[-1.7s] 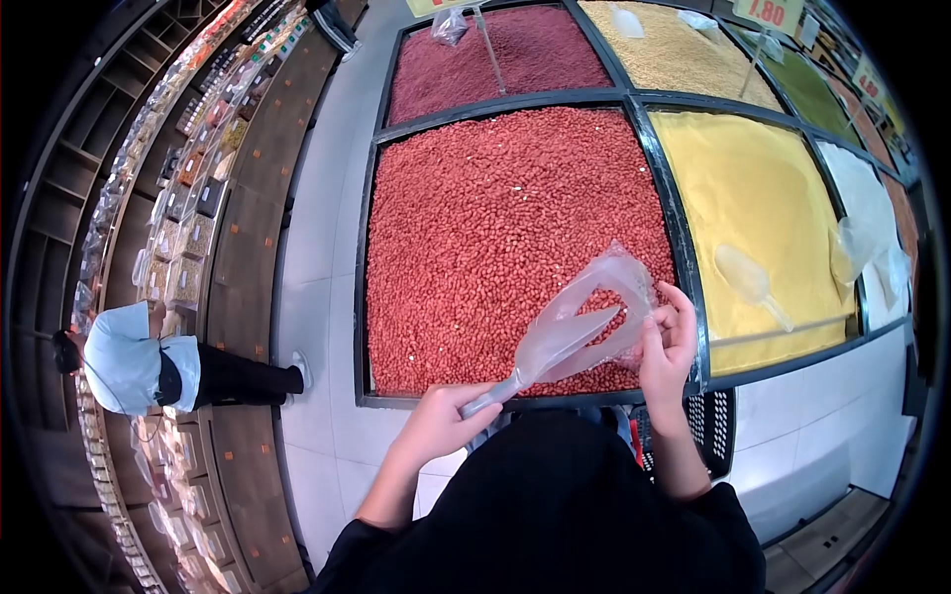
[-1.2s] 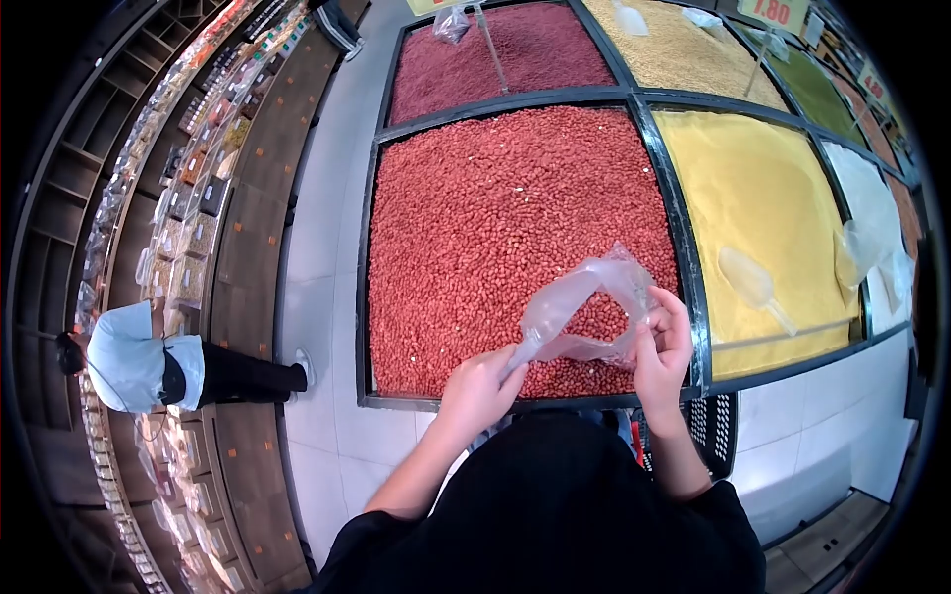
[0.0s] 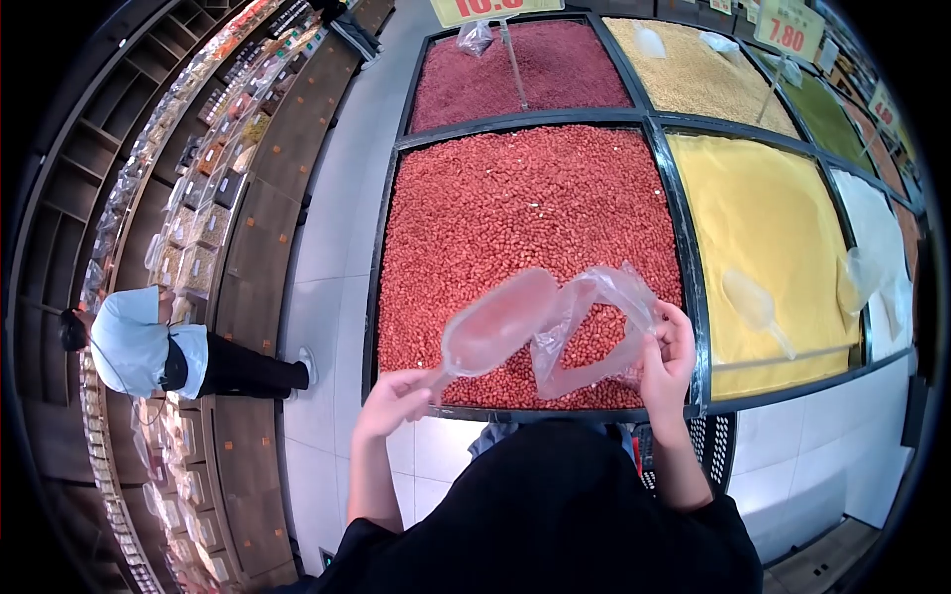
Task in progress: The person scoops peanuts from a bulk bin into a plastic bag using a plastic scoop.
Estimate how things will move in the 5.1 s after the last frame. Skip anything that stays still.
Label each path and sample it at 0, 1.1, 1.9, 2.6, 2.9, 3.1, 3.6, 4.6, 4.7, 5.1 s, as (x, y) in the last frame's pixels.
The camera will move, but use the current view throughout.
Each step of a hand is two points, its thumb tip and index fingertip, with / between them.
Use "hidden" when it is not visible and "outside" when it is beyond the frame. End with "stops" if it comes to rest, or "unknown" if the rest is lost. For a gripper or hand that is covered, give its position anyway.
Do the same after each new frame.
clear plastic scoop: (490, 330) (420, 330) (444, 315) (560, 370) (569, 351) (566, 333) (455, 287) (407, 247) (411, 248) (418, 252)
clear plastic bag: (594, 327) (590, 342) (583, 347) (585, 340) (583, 337) (583, 338) (575, 331) stops
left hand: (430, 392)/(442, 382) (437, 373)/(444, 374) (433, 368)/(448, 364) (504, 397)/(510, 412) (546, 392)/(549, 376) (530, 378)/(536, 353) (421, 352)/(431, 350) (414, 285)/(419, 286) (417, 288)/(421, 289) (420, 292)/(426, 293)
right hand: (647, 333)/(659, 303) (621, 348)/(630, 316) (620, 349)/(632, 317) (621, 352)/(633, 322) (619, 348)/(631, 318) (622, 342)/(634, 311) (621, 329)/(632, 297) (615, 328)/(625, 298) (616, 330)/(627, 301) (611, 336)/(619, 305)

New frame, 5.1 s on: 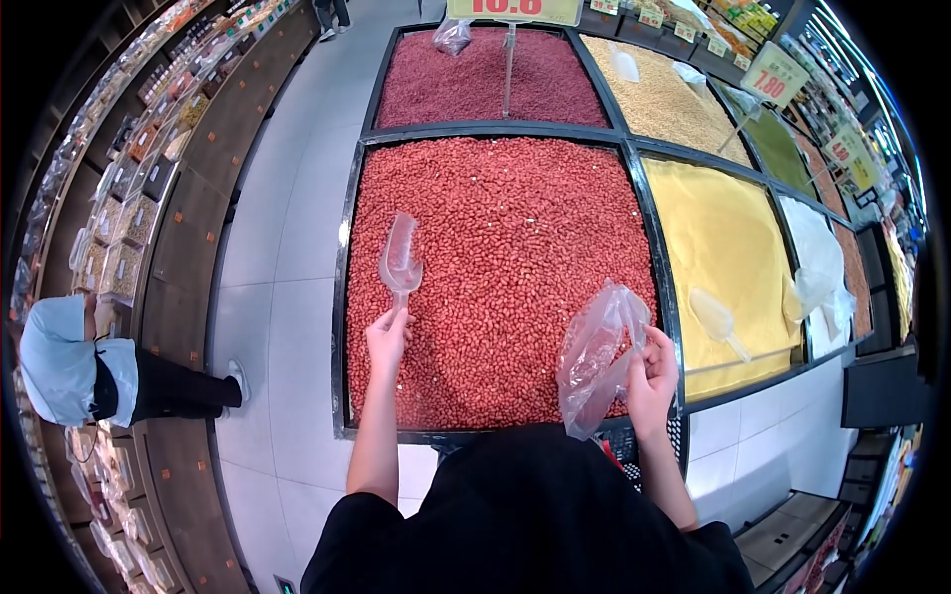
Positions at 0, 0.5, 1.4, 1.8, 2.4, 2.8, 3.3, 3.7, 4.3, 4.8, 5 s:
clear plastic scoop: (401, 263) (423, 278) (589, 377) (588, 357) (460, 292) (371, 256) (390, 252) (395, 254) (402, 267) (487, 334) (540, 378)
left hand: (404, 309)/(409, 309) (404, 332)/(418, 330) (539, 409)/(545, 423) (555, 400)/(556, 379) (426, 364)/(438, 366) (380, 301)/(383, 301) (395, 296)/(396, 294) (398, 298)/(403, 301) (391, 319)/(406, 315) (429, 380)/(446, 387) (471, 418)/(485, 424)

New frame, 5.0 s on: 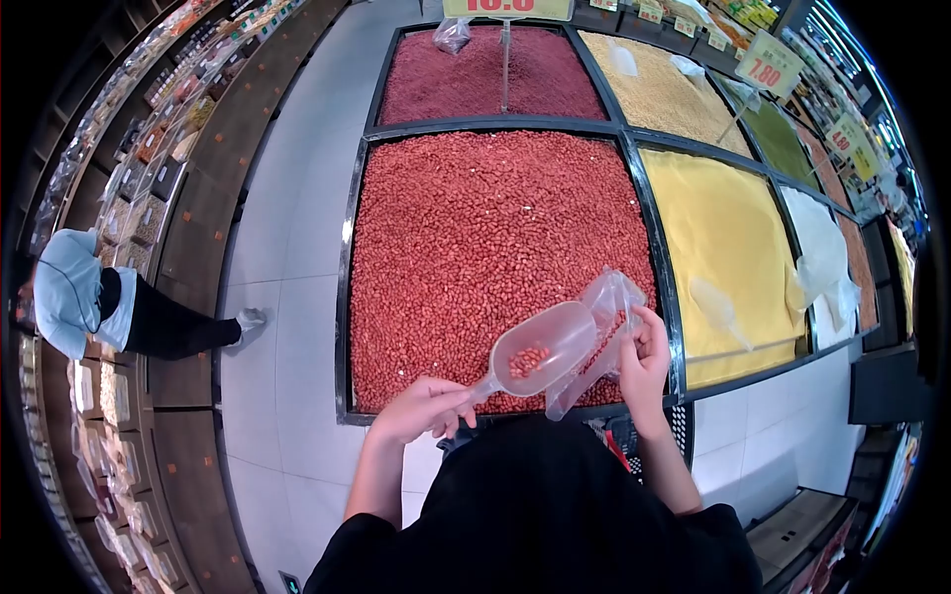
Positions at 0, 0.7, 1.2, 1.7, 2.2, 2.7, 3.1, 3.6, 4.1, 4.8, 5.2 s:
clear plastic scoop: (533, 355) (589, 359) (568, 361) (387, 281) (381, 248) (388, 256) (395, 263) (407, 270) (512, 333) (591, 344) (589, 344)
left hand: (465, 394)/(480, 402) (568, 401)/(559, 401) (525, 412)/(525, 386) (393, 335)/(398, 338) (384, 290)/(379, 288) (388, 299)/(386, 300) (395, 306)/(399, 310) (397, 321)/(411, 318) (451, 384)/(467, 391) (573, 391)/(569, 385) (549, 389)/(547, 363)

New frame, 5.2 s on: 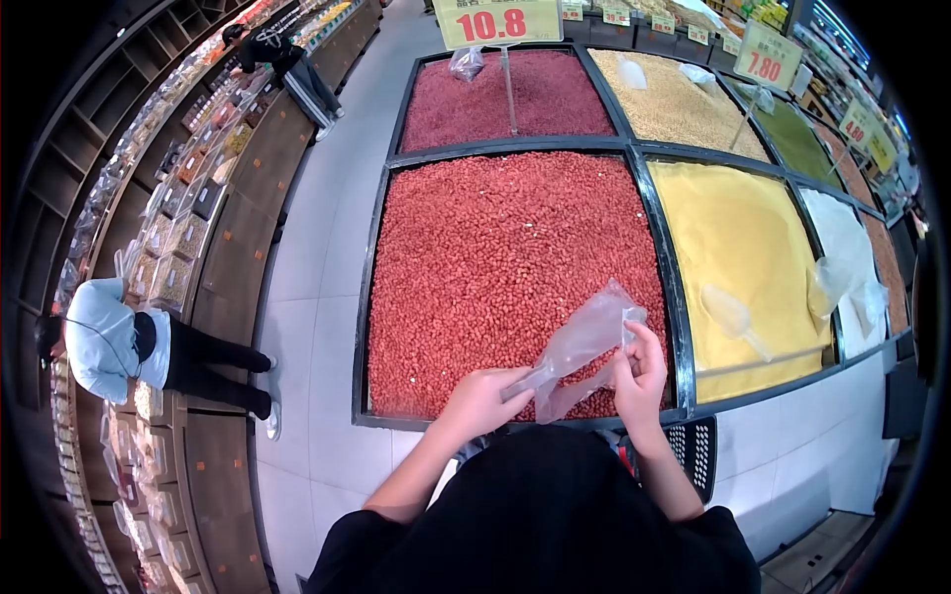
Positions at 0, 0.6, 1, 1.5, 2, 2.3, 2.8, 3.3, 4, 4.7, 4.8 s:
clear plastic scoop: (571, 349) (390, 310) (402, 315) (424, 314) (451, 300) (477, 308) (549, 371) (574, 347) (438, 294) (398, 261) (399, 262)
clear plastic bag: (591, 347) (584, 346) (583, 346) (579, 343) (579, 341) (578, 340) (593, 322) (587, 333) (577, 336) stops
left hand: (529, 391)/(530, 367) (399, 357)/(404, 356) (416, 354)/(421, 356) (437, 355)/(445, 356) (444, 350)/(458, 349) (441, 360)/(459, 362) (481, 396)/(493, 406) (545, 390)/(546, 379) (407, 347)/(418, 358) (399, 297)/(404, 301) (400, 298)/(406, 303)
right hand: (617, 355)/(626, 324) (613, 352)/(621, 322) (610, 350)/(619, 321) (600, 346)/(609, 318) (598, 342)/(605, 315) (604, 337)/(611, 310) (616, 345)/(625, 315) (609, 347)/(617, 315) (607, 338)/(612, 306) stops

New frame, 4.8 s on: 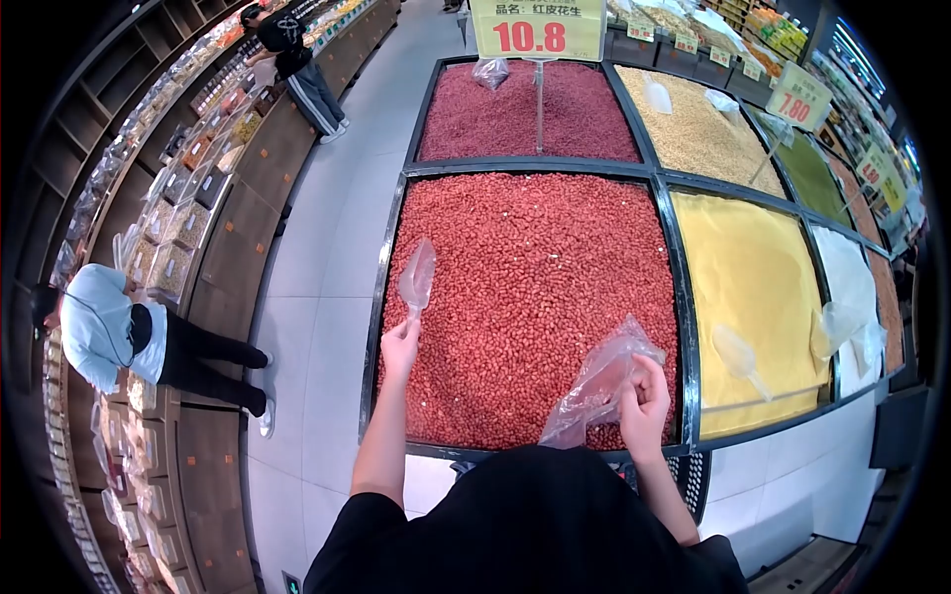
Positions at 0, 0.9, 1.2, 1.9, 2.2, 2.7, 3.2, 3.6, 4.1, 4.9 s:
clear plastic scoop: (416, 282) (428, 294) (430, 296) (454, 319) (489, 368) (568, 428) (594, 401) (604, 393) (540, 403) (426, 319)
clear plastic bag: (602, 379) (600, 382) (600, 383) (602, 384) (601, 386) (617, 376) (613, 391) (618, 392) (611, 390) (600, 388)
left hand: (416, 321)/(421, 325) (422, 332)/(430, 337) (422, 334)/(431, 341) (422, 362)/(439, 363) (432, 404)/(447, 412) (502, 446)/(501, 463) (563, 433)/(565, 430) (569, 430)/(573, 406) (476, 435)/(487, 425) (430, 358)/(436, 356)
right hand: (626, 383)/(634, 356) (622, 389)/(631, 362) (622, 390)/(630, 362) (623, 392)/(631, 363) (626, 388)/(634, 362) (632, 397)/(642, 368) (641, 405)/(650, 378) (642, 405)/(652, 377) (640, 404)/(650, 374) (632, 392)/(641, 365)

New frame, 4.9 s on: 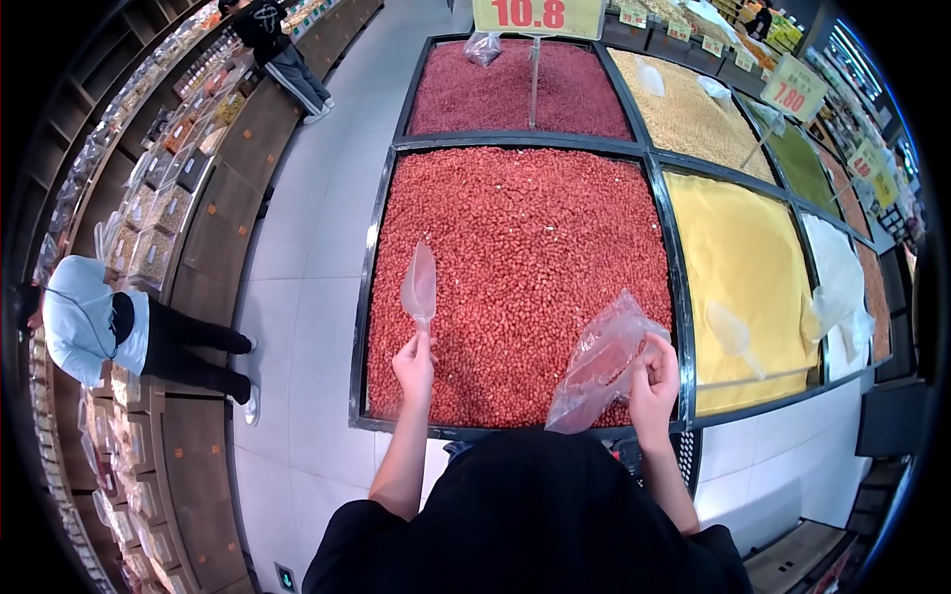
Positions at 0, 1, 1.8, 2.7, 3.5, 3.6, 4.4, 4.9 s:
clear plastic scoop: (419, 293) (428, 290) (456, 295) (593, 391) (534, 374) (492, 346) (397, 243) (406, 248)
left hand: (423, 333)/(429, 331) (427, 335)/(440, 338) (428, 344)/(448, 344) (552, 412)/(550, 425) (479, 418)/(490, 407) (454, 407)/(463, 396) (399, 282)/(393, 276) (404, 287)/(398, 284)
right hand: (637, 363)/(646, 335) (625, 362)/(635, 335) (632, 371)/(640, 342) (640, 383)/(649, 356) (640, 391)/(651, 361) (641, 392)/(651, 361) (633, 376)/(643, 348) (630, 370)/(641, 345)

